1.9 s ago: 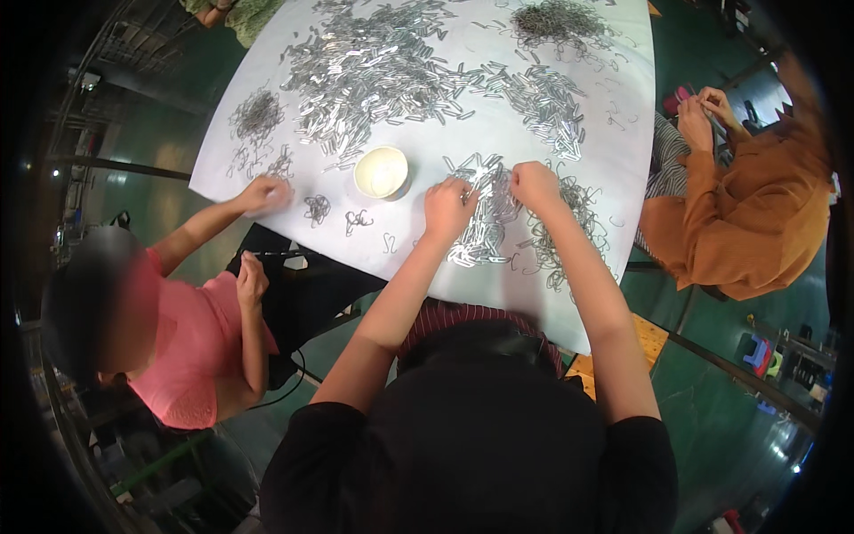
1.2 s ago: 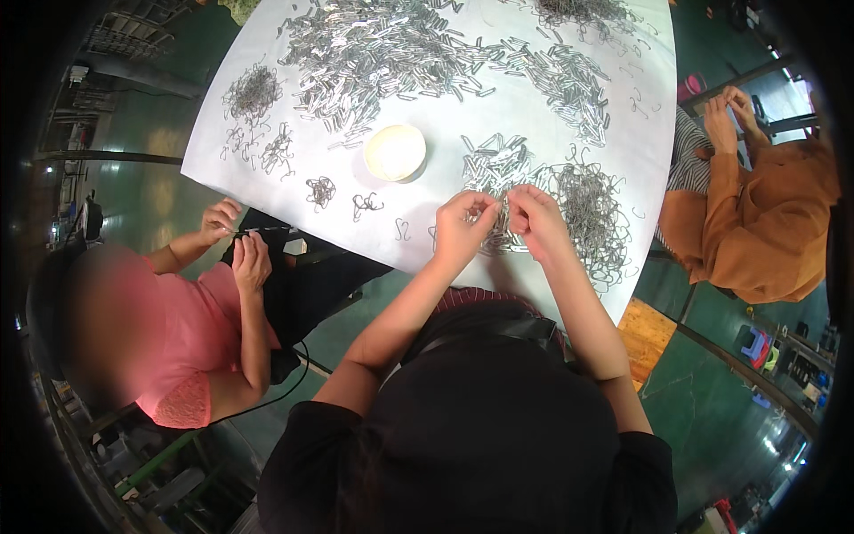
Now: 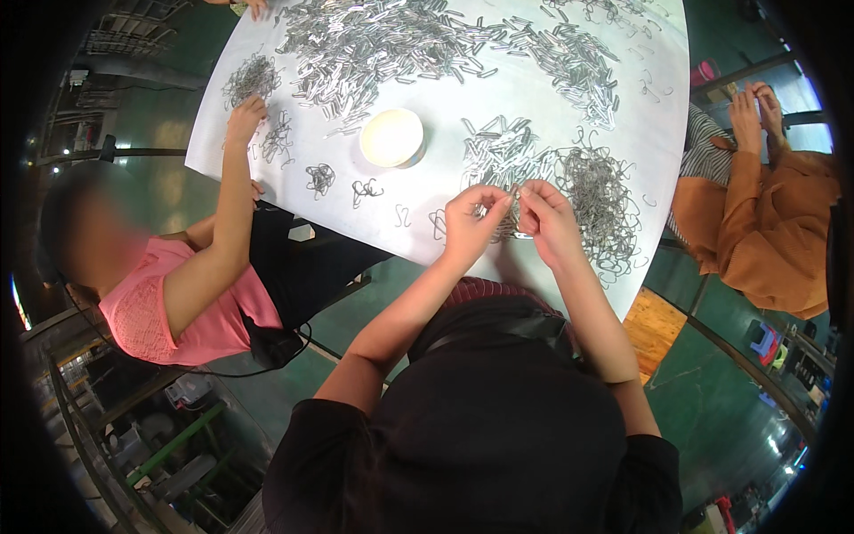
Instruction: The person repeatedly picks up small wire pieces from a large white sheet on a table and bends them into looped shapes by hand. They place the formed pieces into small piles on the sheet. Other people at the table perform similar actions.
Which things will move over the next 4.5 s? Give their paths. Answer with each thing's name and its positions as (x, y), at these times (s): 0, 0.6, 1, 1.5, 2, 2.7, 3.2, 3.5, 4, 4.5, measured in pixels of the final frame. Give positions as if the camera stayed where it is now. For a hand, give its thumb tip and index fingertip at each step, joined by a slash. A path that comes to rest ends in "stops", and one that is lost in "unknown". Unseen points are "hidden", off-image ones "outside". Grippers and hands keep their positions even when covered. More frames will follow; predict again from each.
chain of metal links and wire hooks: (516, 196) (527, 192) (556, 181) (512, 191) (508, 190) (519, 190) (532, 200) (551, 218) (562, 223) (572, 231)
left hand: (507, 200)/(504, 198) (499, 187)/(498, 184) (491, 157)/(492, 146) (500, 178)/(504, 176) (497, 197)/(496, 186) (512, 201)/(513, 190) (522, 211)/(527, 199) (535, 222)/(546, 212) (547, 232)/(557, 219) (553, 237)/(562, 222)
right hand: (524, 189)/(522, 194) (532, 190)/(532, 188) (554, 184)/(556, 184) (518, 198)/(520, 198) (576, 159)/(574, 145) (556, 160)/(562, 162) (549, 193)/(550, 204) (563, 210)/(564, 218) (574, 222)/(575, 231) (574, 229)/(580, 235)

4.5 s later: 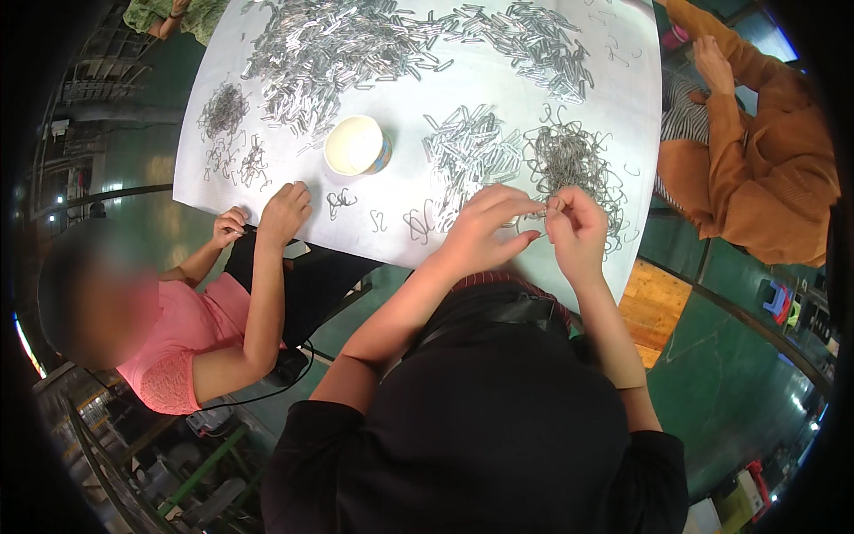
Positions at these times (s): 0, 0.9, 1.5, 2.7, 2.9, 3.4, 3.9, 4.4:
paper cup: (356, 146) (356, 146) (356, 146) (356, 146) (356, 146) (356, 146) (356, 146) (359, 122)
chain of metal links and wire hooks: (546, 212) (545, 211) (531, 215) (510, 190) (510, 187) (517, 190) (522, 192) (507, 218)
left hand: (526, 221)/(533, 205) (484, 138)/(486, 136) (484, 154)/(487, 139) (497, 201)/(507, 189) (500, 202)/(506, 189) unknown
right hand: (548, 210)/(555, 216) (541, 212)/(550, 218) (528, 216)/(537, 219) (545, 114)/(552, 117) (556, 122)/(560, 122) (567, 145)/(566, 129) (529, 197)/(532, 196) (523, 227)/(526, 233)

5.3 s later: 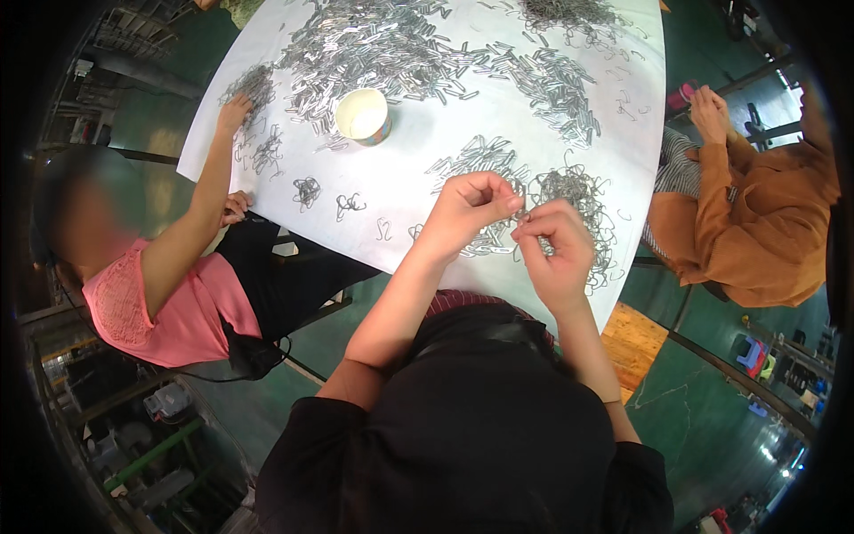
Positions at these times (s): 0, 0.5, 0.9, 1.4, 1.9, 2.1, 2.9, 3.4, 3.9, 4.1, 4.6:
chain of metal links and wire hooks: (519, 220) (517, 237) (519, 239) (512, 236) (524, 227) (520, 234) (523, 210) (531, 239) (540, 252) (579, 258) (608, 266)
left hand: (515, 202)/(513, 202) (517, 217)/(508, 217) (518, 225)/(509, 225) (509, 221)/(499, 220) (516, 232)/(509, 229) (511, 242)/(502, 236) (511, 224)/(502, 220) (519, 250)/(512, 246) (525, 253)/(521, 251) (471, 165)/(466, 160) (470, 160)/(470, 152)
right hand: (523, 229)/(526, 231) (517, 250)/(521, 252) (516, 253)/(522, 256) (515, 251)/(518, 253) (521, 241)/(531, 244) (570, 176)/(575, 184) (547, 197)/(546, 205) (546, 215)/(545, 226) (562, 221)/(560, 227) (596, 258)/(595, 255) (619, 273)/(619, 270)

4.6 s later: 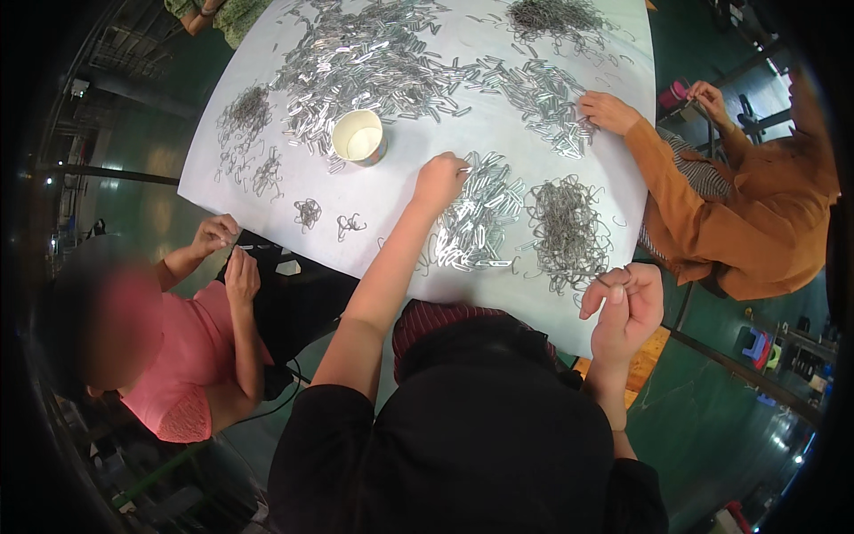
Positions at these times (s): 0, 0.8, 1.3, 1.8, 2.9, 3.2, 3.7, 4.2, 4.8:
chain of metal links and wire hooks: (600, 280) (513, 353) (489, 402) (498, 378) (516, 366) (518, 368) (510, 394) (492, 390) (512, 370)
left hand: (466, 177)/(467, 169) (507, 353)/(507, 350) (482, 415)/(480, 414) (488, 391)/(486, 392) (503, 369)/(502, 365) (504, 371)/(503, 368) (479, 316)/(477, 298) (484, 235)/(468, 237) (505, 345)/(510, 338)
right hand: (611, 287)/(612, 283) (516, 363)/(522, 361) (551, 303)/(552, 292) (577, 263)/(577, 263) (519, 378)/(523, 384) (519, 380)/(521, 382) (514, 406)/(518, 411) (502, 403)/(508, 403) (522, 376)/(527, 379)

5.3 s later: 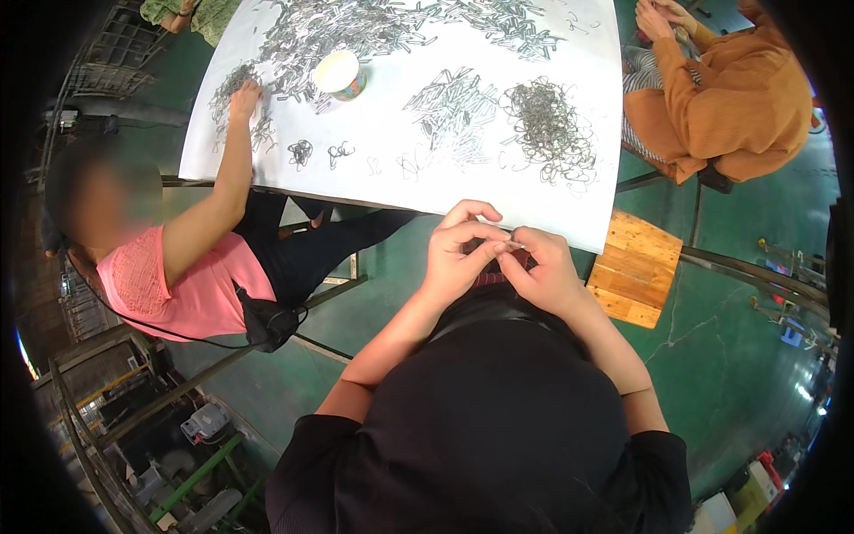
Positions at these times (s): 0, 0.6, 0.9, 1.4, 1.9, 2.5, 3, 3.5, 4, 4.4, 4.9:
chain of metal links and wire hooks: (511, 243) (514, 254) (506, 256) (495, 250) (500, 251) (490, 246) (494, 240) (490, 227) (511, 244) (506, 282) (500, 259)
left hand: (504, 244)/(505, 237) (509, 252)/(506, 252) (501, 252)/(502, 251) (486, 248)/(484, 248) (491, 247)/(491, 247) (483, 244)/(480, 243) (487, 239)/(488, 238) (486, 226)/(485, 226) (482, 221)/(485, 202) (465, 166)/(451, 172) (461, 172)/(456, 173)
right hand: (503, 254)/(514, 253) (541, 237)/(545, 206) (580, 162)/(587, 163) (572, 163)/(575, 164) (573, 187)/(569, 183) (576, 192)/(577, 191) (584, 193)/(585, 195) (521, 239)/(523, 238) (542, 253)/(547, 252) (532, 289)/(535, 285) (527, 271)/(531, 267)

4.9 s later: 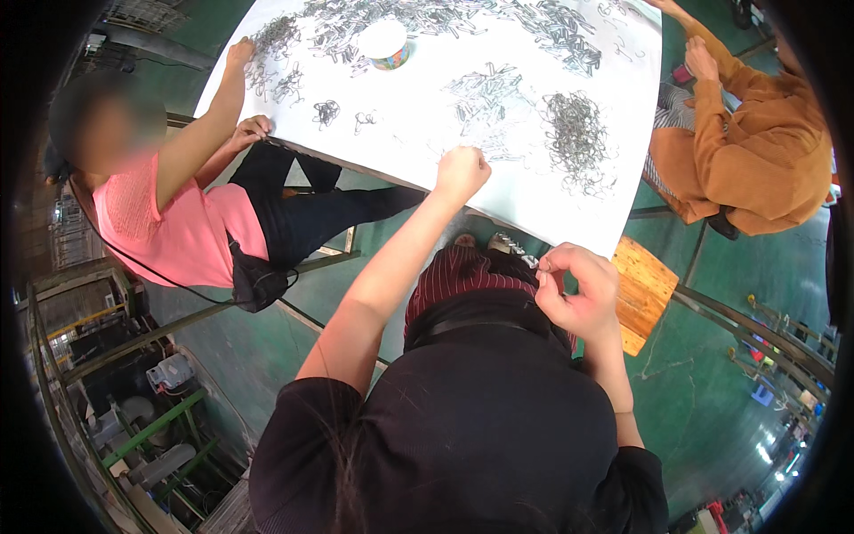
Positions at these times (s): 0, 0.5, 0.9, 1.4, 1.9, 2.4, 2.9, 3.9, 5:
chain of metal links and wire hooks: (522, 255) (530, 230) (531, 227) (528, 235) (538, 233) (539, 231) (542, 239) (519, 242) (511, 224)
left hand: (483, 165)/(478, 165) (520, 228)/(523, 222) (521, 231)/(526, 224) (521, 240)/(525, 234) (522, 240)/(523, 234) (509, 180)/(513, 179) (509, 157)/(506, 153) (512, 241)/(511, 237) (499, 223)/(494, 218)
right hand: (545, 272)/(551, 269) (535, 246)/(539, 240) (545, 237)/(548, 225) (594, 207)/(596, 208) (553, 236)/(555, 237) (556, 249)/(563, 245) (554, 251)/(561, 248) (579, 199)/(588, 198) (531, 221)/(531, 224)

